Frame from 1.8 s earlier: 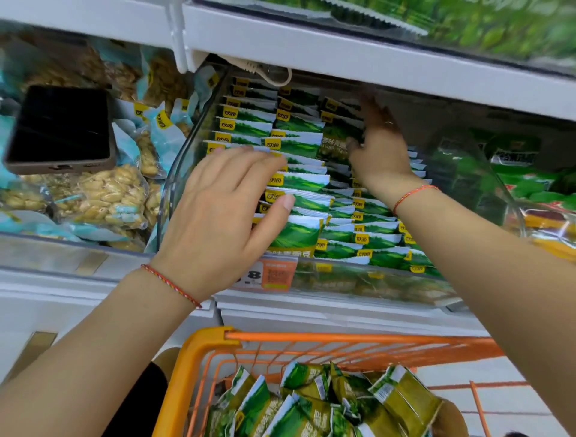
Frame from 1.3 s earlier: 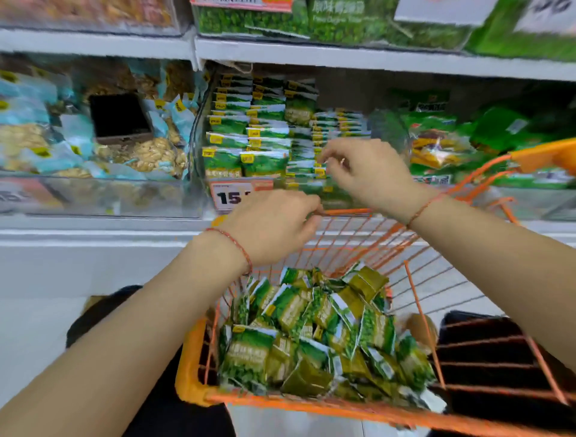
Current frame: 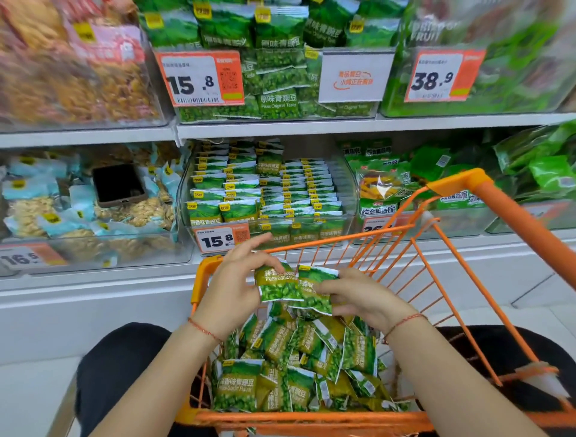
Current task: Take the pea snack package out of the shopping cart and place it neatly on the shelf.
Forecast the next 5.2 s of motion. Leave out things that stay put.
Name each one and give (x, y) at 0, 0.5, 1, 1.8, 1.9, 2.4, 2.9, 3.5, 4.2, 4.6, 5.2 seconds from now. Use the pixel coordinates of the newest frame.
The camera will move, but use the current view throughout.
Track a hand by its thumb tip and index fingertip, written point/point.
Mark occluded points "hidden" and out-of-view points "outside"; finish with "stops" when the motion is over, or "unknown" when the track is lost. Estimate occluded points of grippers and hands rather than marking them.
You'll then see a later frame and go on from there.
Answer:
bunch of green pea snack packets: (297, 287) (315, 288) (346, 262) (333, 269) (329, 267) (330, 263) (330, 259) (326, 252) (292, 171) (271, 164) (274, 170)
left hand: (246, 289)/(284, 271) (280, 269)/(321, 255) (303, 325)/(284, 336) (293, 284)/(283, 281) (299, 259)/(294, 260) (316, 253)/(307, 256) (332, 254)/(318, 247) (321, 251)/(301, 228) (235, 187)/(224, 183) (236, 181)/(230, 175) (235, 184)/(228, 179)
right hand: (311, 287)/(329, 271) (310, 270)/(311, 267) (341, 254)/(340, 255) (331, 259)/(335, 261) (328, 260)/(332, 259) (330, 244)/(351, 244) (337, 242)/(354, 234) (319, 251)/(328, 236) (279, 167)/(293, 168) (254, 162)/(282, 159) (268, 178)/(280, 160)

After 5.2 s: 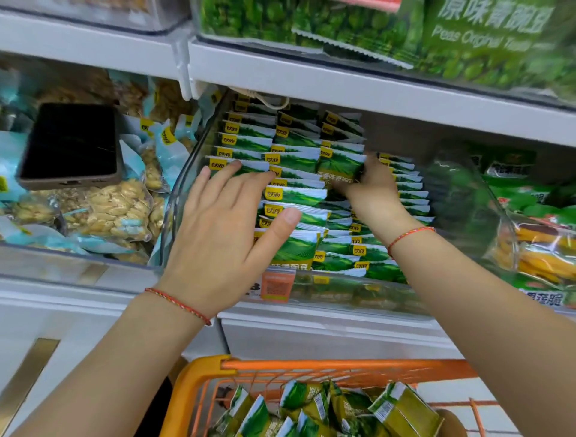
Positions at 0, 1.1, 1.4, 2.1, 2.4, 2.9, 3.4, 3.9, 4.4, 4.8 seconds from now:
bunch of green pea snack packets: (341, 166) (344, 166) (342, 168) (353, 185) stops
bunch of green pea snack packets: hidden hidden hidden hidden outside outside (349, 410) outside outside outside
left hand: (294, 203)/(273, 177) (289, 207)/(271, 178) (288, 207)/(270, 179) outside outside outside (355, 427)/(305, 351) outside outside outside
right hand: (330, 177)/(352, 150) (328, 170)/(360, 124) (331, 173)/(371, 135) (400, 374)/(381, 393) outside outside outside outside (485, 435)/(456, 360) outside/(427, 419)

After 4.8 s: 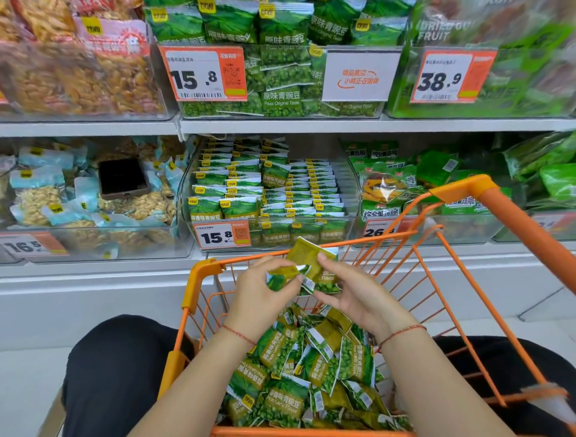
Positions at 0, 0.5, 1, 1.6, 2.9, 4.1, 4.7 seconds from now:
bunch of green pea snack packets: (306, 268) (306, 260) (291, 256) (300, 278) (290, 268) (291, 182) (280, 178)
left hand: (303, 273)/(304, 265) (313, 281)/(305, 237) (290, 255)/(270, 243) (292, 254)/(273, 260) (287, 250)/(274, 246) (199, 174)/(200, 158) (195, 172)/(196, 156)
right hand: (317, 254)/(307, 260) (309, 259)/(307, 260) (337, 243)/(346, 238) (316, 258)/(328, 257) (301, 267)/(291, 265) (276, 182)/(292, 175) (272, 180)/(293, 169)

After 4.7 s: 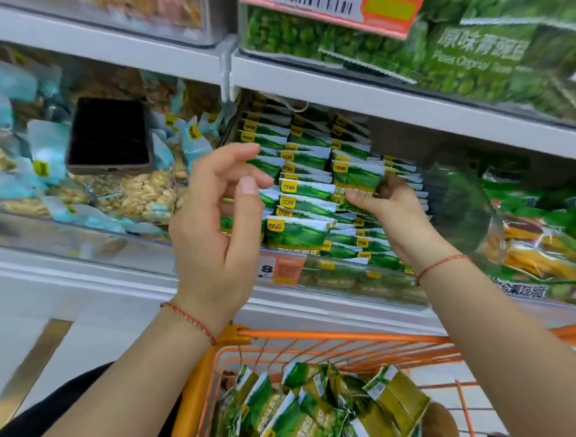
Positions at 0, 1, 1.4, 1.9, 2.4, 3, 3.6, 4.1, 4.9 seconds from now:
bunch of green pea snack packets: hidden hidden hidden hidden (350, 409) (404, 434) outside (465, 416) (453, 403)
left hand: (246, 175)/(258, 144) (273, 190)/(285, 159) (292, 215)/(313, 202) outside/(294, 433) outside/(308, 395) outside/(399, 403) outside/(393, 396) outside/(382, 406) (431, 426)/(415, 349)
right hand: (347, 187)/(375, 171) (342, 195)/(347, 160) (374, 209)/(396, 160) (408, 374)/(411, 387) (393, 425)/(393, 368) (433, 405)/(411, 392) outside/(460, 388) (460, 414)/(476, 391) (486, 403)/(492, 373)

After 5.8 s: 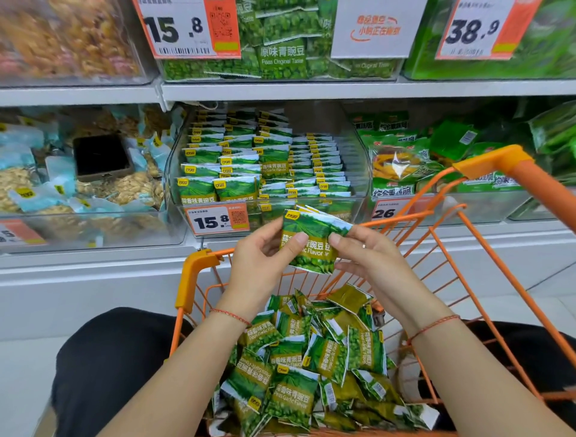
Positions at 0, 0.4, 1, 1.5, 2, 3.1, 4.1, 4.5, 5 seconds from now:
bunch of green pea snack packets: (313, 240) (314, 240) (289, 190) (286, 172) (281, 179) stops
bunch of green pea snack packets: hidden hidden hidden hidden hidden (302, 311) (295, 255) (306, 262) (313, 261)
left hand: (303, 237)/(297, 215) (314, 236)/(303, 215) (252, 176)/(248, 156) (215, 164)/(206, 150) (220, 162)/(213, 147) (289, 327)/(294, 309) (282, 233)/(294, 237) (310, 258)/(311, 247) (309, 280)/(305, 254)
right hand: (328, 235)/(330, 238) (311, 252)/(320, 229) (274, 188)/(295, 174) (275, 175)/(301, 151) (270, 178)/(289, 154) (304, 319)/(308, 299) (336, 255)/(304, 239) (326, 242)/(328, 232) (327, 247)/(330, 246)

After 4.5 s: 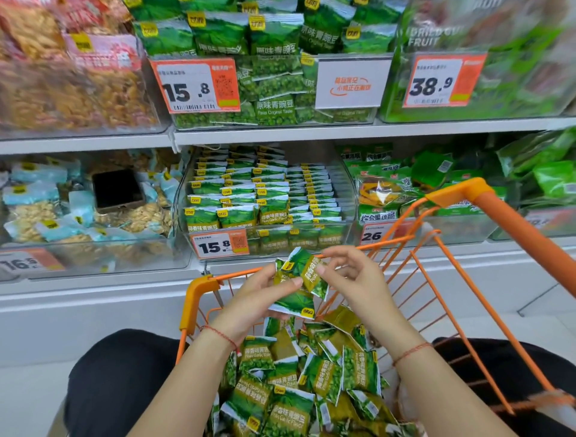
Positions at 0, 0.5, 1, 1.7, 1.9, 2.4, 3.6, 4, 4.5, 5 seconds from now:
bunch of green pea snack packets: (299, 282) (306, 282) (303, 281) (295, 276) (297, 232) (293, 197) (269, 210) (264, 211) stops
left hand: (302, 278)/(302, 269) (301, 298)/(298, 275) (292, 275)/(287, 256) (301, 264)/(291, 242) (279, 218)/(278, 211) (274, 203)/(263, 189) (204, 196)/(214, 192) (193, 194)/(204, 191) (231, 201)/(231, 197) (229, 193)/(229, 189)
right hand: (316, 263)/(317, 254) (317, 268)/(320, 267) (318, 269)/(312, 270) (295, 285)/(290, 263) (297, 242)/(299, 225) (294, 204)/(303, 197) (256, 182)/(262, 175) (288, 170)/(295, 189) (303, 159)/(300, 175) (283, 143)/(276, 154)

